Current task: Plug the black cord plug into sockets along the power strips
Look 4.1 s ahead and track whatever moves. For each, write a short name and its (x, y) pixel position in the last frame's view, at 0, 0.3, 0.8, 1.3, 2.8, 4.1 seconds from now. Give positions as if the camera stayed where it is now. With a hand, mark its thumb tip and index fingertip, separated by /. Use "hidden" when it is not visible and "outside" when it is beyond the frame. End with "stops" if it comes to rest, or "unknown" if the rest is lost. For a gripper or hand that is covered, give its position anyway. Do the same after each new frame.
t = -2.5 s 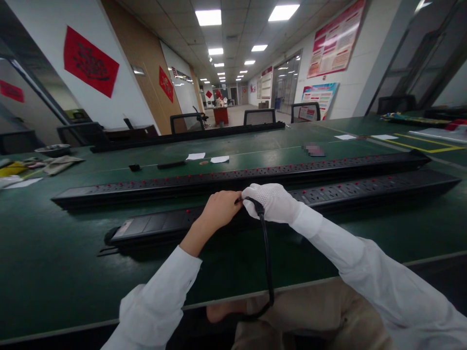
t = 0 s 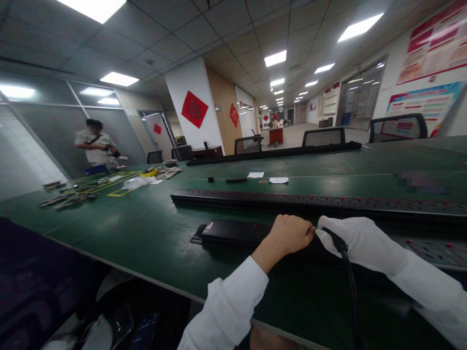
black plug with cord: (338, 242) (350, 241) (353, 240) (370, 236) (321, 243) (323, 243)
long black power strip with label: (379, 249) (387, 247) (387, 252) (385, 251) (392, 254) (374, 254)
left hand: (315, 229)/(311, 230) (326, 232)/(319, 232) (324, 229)/(318, 235) (296, 216)/(284, 225) (301, 221)/(289, 227) (302, 225)/(301, 222)
right hand: (323, 234)/(326, 235) (332, 235)/(328, 230) (343, 233)/(345, 238) (351, 228)/(347, 231) (312, 236)/(315, 231) (312, 236)/(307, 221)

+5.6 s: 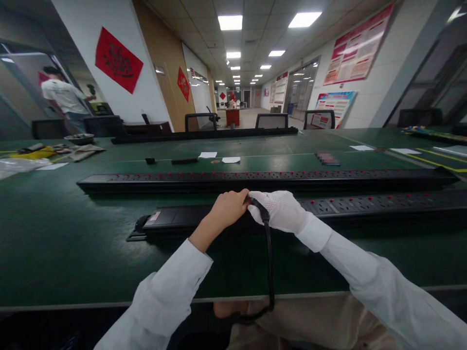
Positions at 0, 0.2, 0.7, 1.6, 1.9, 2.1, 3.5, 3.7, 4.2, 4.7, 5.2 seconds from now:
black plug with cord: (263, 212) (262, 211) (263, 212) (263, 211) (263, 211) (263, 210) (263, 211) (263, 211) (263, 212) (264, 210) (281, 208)
left hand: (249, 200)/(248, 197) (249, 200)/(246, 199) (250, 201)/(247, 201) (251, 200)/(252, 197) (251, 201)/(251, 199) (251, 201)/(249, 200) (251, 201)/(247, 204) (251, 200)/(248, 206) (250, 200)/(248, 206) (251, 200)/(248, 203) (258, 200)/(252, 205)
right hand: (254, 207)/(251, 196) (254, 208)/(251, 197) (254, 208)/(253, 200) (254, 208)/(257, 199) (254, 207)/(256, 199) (254, 208)/(255, 198) (254, 207)/(256, 200) (254, 208)/(256, 201) (254, 208)/(256, 201) (255, 206)/(259, 198) (273, 205)/(275, 204)

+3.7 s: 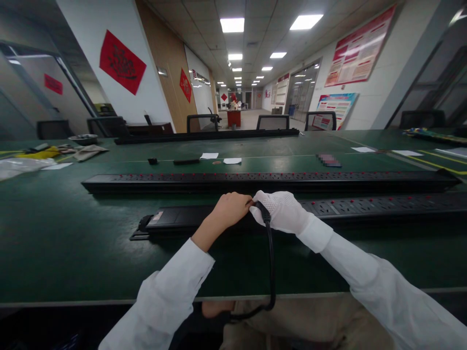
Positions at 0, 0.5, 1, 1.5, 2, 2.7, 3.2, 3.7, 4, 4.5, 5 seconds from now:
black plug with cord: (264, 212) (265, 213) (265, 211) (282, 209) (282, 207) (284, 209) (277, 202) (257, 213) stops
long black power strip with label: (300, 213) (300, 213) (299, 213) (307, 214) stops
left hand: (252, 201)/(249, 206) (252, 201)/(249, 207) (252, 201)/(249, 203) (259, 201)/(253, 206) (253, 198)/(246, 204) (253, 198)/(246, 205) (251, 198)/(245, 204) (242, 203)/(241, 204) stops
right hand: (255, 209)/(258, 202) (255, 209)/(258, 202) (257, 207)/(260, 199) (275, 206)/(276, 205) (274, 204)/(276, 206) (273, 203)/(276, 204) (264, 198)/(263, 201) (248, 206)/(253, 204) (250, 210)/(254, 205) stops

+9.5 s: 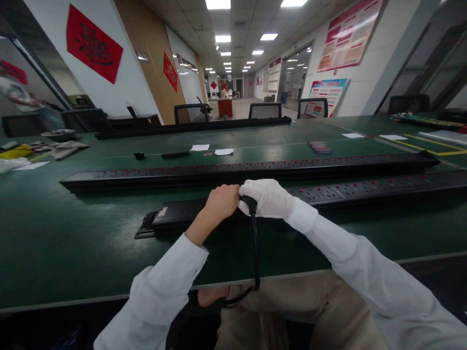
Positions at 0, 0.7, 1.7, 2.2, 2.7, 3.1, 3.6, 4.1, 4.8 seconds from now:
black plug with cord: (251, 203) (251, 203) (268, 202) (267, 199) stops
long black power strip with label: (302, 199) (304, 199) (313, 198) (316, 195) (320, 194) stops
left hand: (235, 193)/(237, 195) (237, 190)/(231, 194) (250, 183)/(236, 192) (249, 182)/(241, 191) (247, 185)/(240, 192) stops
right hand: (242, 202)/(246, 198) (243, 201)/(246, 197) (258, 198)/(257, 192) (259, 194)/(262, 192) stops

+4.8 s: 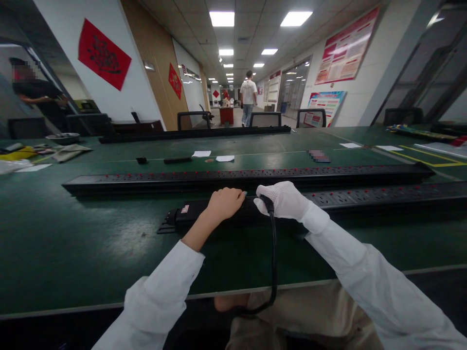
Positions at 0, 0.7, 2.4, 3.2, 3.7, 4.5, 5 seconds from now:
black plug with cord: (269, 203) (268, 204) (246, 200) (248, 207) stops
left hand: (246, 192)/(241, 198) (244, 192)/(239, 198) (229, 184)/(235, 178) (237, 195)/(242, 198) stops
right hand: (260, 199)/(264, 199) (259, 199)/(264, 199) (239, 197)/(243, 194) (241, 203)/(244, 198) stops

